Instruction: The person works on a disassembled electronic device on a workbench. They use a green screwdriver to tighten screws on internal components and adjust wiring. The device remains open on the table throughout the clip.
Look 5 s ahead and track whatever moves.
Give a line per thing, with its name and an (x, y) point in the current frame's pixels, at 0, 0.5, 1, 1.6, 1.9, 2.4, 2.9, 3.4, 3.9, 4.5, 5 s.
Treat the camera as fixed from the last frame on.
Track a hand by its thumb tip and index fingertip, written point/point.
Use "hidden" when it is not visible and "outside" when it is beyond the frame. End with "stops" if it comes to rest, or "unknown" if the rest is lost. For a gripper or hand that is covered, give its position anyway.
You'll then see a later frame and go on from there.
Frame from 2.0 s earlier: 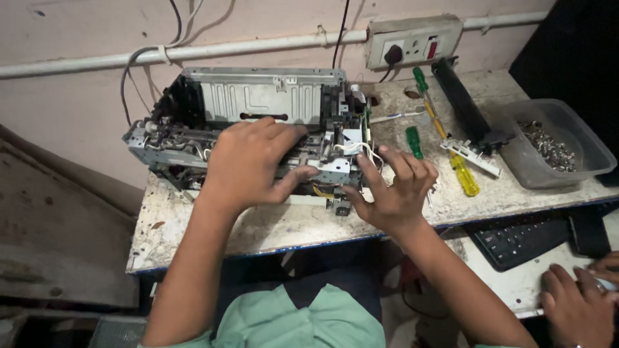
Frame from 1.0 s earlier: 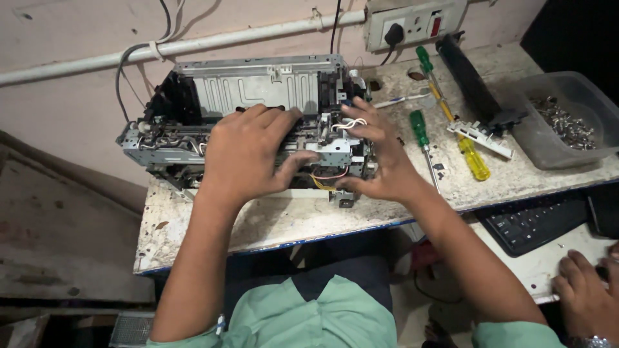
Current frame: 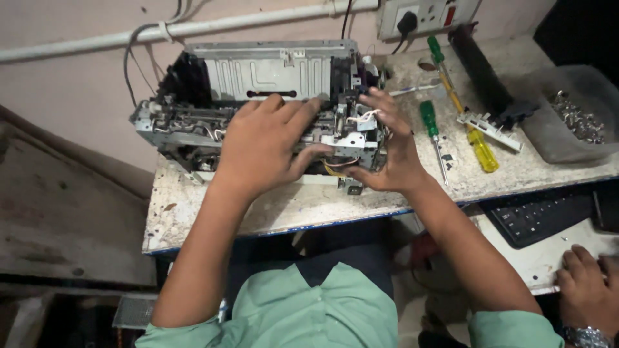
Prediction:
metal printer roller assembly: (255, 132) (259, 131) (258, 129) (250, 138) (249, 138) (252, 133) (264, 127) stops
left hand: (328, 150)/(316, 96) (328, 151)/(310, 98) (329, 143)/(314, 96) (325, 170)/(307, 114) (323, 170)/(305, 113) (324, 158)/(308, 103) (336, 145)/(324, 93) (341, 144)/(327, 96) (342, 149)/(323, 94) (334, 135)/(320, 82) (339, 143)/(327, 89)
right hand: (342, 170)/(377, 117) (364, 150)/(381, 128) (364, 158)/(384, 132) (393, 144)/(387, 101) (338, 111)/(321, 89) (330, 89)/(340, 96) (385, 37)/(391, 39) (397, 73)/(401, 59) (395, 70)/(398, 51) stops

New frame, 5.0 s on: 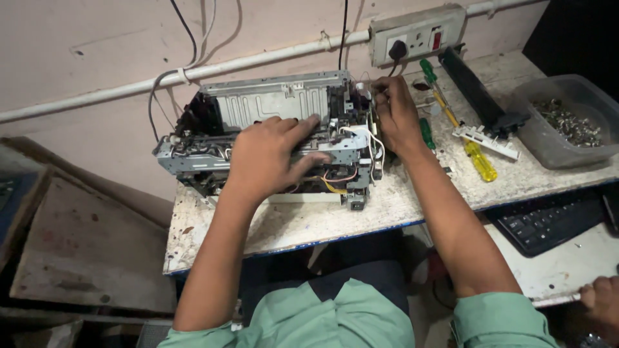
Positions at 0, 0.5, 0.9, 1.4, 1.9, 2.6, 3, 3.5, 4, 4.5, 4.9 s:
metal printer roller assembly: (263, 150) (256, 153) (237, 148) (218, 163) (199, 178) (200, 176) (202, 174) (203, 175) (189, 182) (191, 182) (204, 177)
left hand: (327, 160)/(314, 116) (324, 163)/(306, 117) (250, 159)/(220, 111) (90, 159)/(146, 141) (120, 204)/(118, 164) (124, 207)/(119, 168) (106, 209)/(112, 166) (107, 206)/(120, 171) (102, 210)/(110, 172) (100, 211)/(108, 170) outside
right hand: (379, 96)/(378, 82) (374, 96)/(371, 81) (379, 81)/(383, 79) (142, 191)/(133, 141) (153, 205)/(128, 164) (148, 212)/(140, 165) (157, 208)/(153, 163) (101, 206)/(104, 150) (92, 190)/(98, 157) (68, 175)/(85, 153) (152, 218)/(149, 165)

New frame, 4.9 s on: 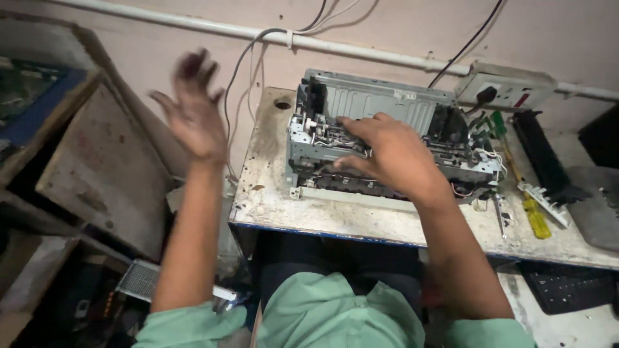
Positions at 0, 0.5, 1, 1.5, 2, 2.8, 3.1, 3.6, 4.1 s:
green-handled screwdriver: (496, 198) (496, 198) (496, 198) (496, 198) (496, 198) (496, 198) (496, 198) (496, 198) (509, 193)
metal printer roller assembly: (392, 151) (395, 155) (408, 150) (457, 152) (420, 152) (413, 148) (417, 146) stops
left hand: (150, 93)/(188, 50) (270, 97)/(320, 53) (357, 109)/(360, 116) (423, 130)/(418, 112) (467, 179)/(456, 137) (467, 153)/(440, 137) (467, 147)/(448, 137) stops
right hand: (335, 171)/(343, 121) (329, 160)/(348, 124) (374, 155)/(417, 84) (546, 197)/(530, 176) (530, 186)/(511, 165) (532, 190)/(527, 174) (549, 206)/(556, 189) (509, 201)/(522, 202) (516, 174)/(523, 157)

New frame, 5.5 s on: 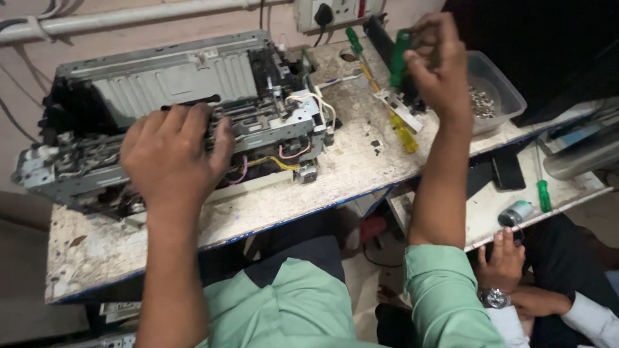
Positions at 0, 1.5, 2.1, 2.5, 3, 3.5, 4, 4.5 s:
green-handled screwdriver: (397, 82) hidden (353, 76) (373, 75) (384, 78) (385, 73) (419, 50) (393, 55)
left hand: (219, 122)/(202, 118) (219, 122)/(201, 118) (221, 120)/(198, 119) (221, 120)/(199, 117) (221, 122)/(199, 113) (222, 120)/(200, 116) (220, 96)/(192, 82) (294, 129)/(289, 92)
right hand: (411, 52)/(420, 31) (355, 117)/(341, 99) (366, 94)/(368, 85) (375, 94)/(375, 82) (384, 91)/(389, 69) (385, 84)/(391, 56) (400, 62)/(415, 12) (377, 51)/(391, 18)

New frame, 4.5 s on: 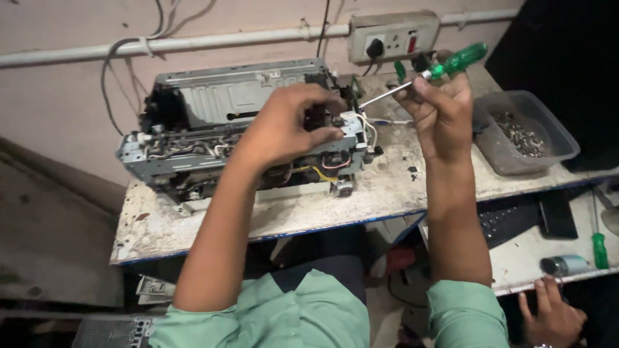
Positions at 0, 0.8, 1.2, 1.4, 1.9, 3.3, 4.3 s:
green-handled screwdriver: (427, 74) (407, 83) (408, 85) (416, 86) (416, 90) (414, 91) (420, 88)
left hand: (342, 137)/(342, 107) (334, 118)/(332, 107) (328, 117)/(331, 109) (332, 113)/(337, 107) (328, 115)/(330, 106) (327, 134)/(339, 124) (333, 125)/(354, 109)
right hand: (421, 80)/(437, 54) (396, 89)/(416, 67) (396, 91)/(425, 64) (401, 91)/(433, 64) (399, 94)/(433, 69) (393, 97)/(431, 71) (404, 96)/(437, 64)

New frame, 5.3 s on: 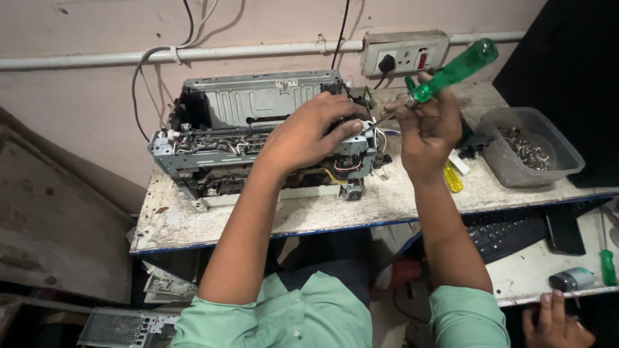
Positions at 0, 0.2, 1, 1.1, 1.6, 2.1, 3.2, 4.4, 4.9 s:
green-handled screwdriver: (414, 98) (405, 88) (368, 70) stops
left hand: (362, 128)/(360, 114) (363, 116)/(360, 106) (367, 97)/(372, 90) (363, 96)/(370, 87) (361, 98)/(363, 87) stops
right hand: (398, 105)/(421, 78) (380, 110)/(383, 98) (360, 124)/(363, 111) (359, 124)/(363, 111) (357, 127)/(362, 120) (363, 119)/(360, 118) (359, 123)/(366, 116) (359, 126)/(362, 119) (372, 134)/(373, 121)

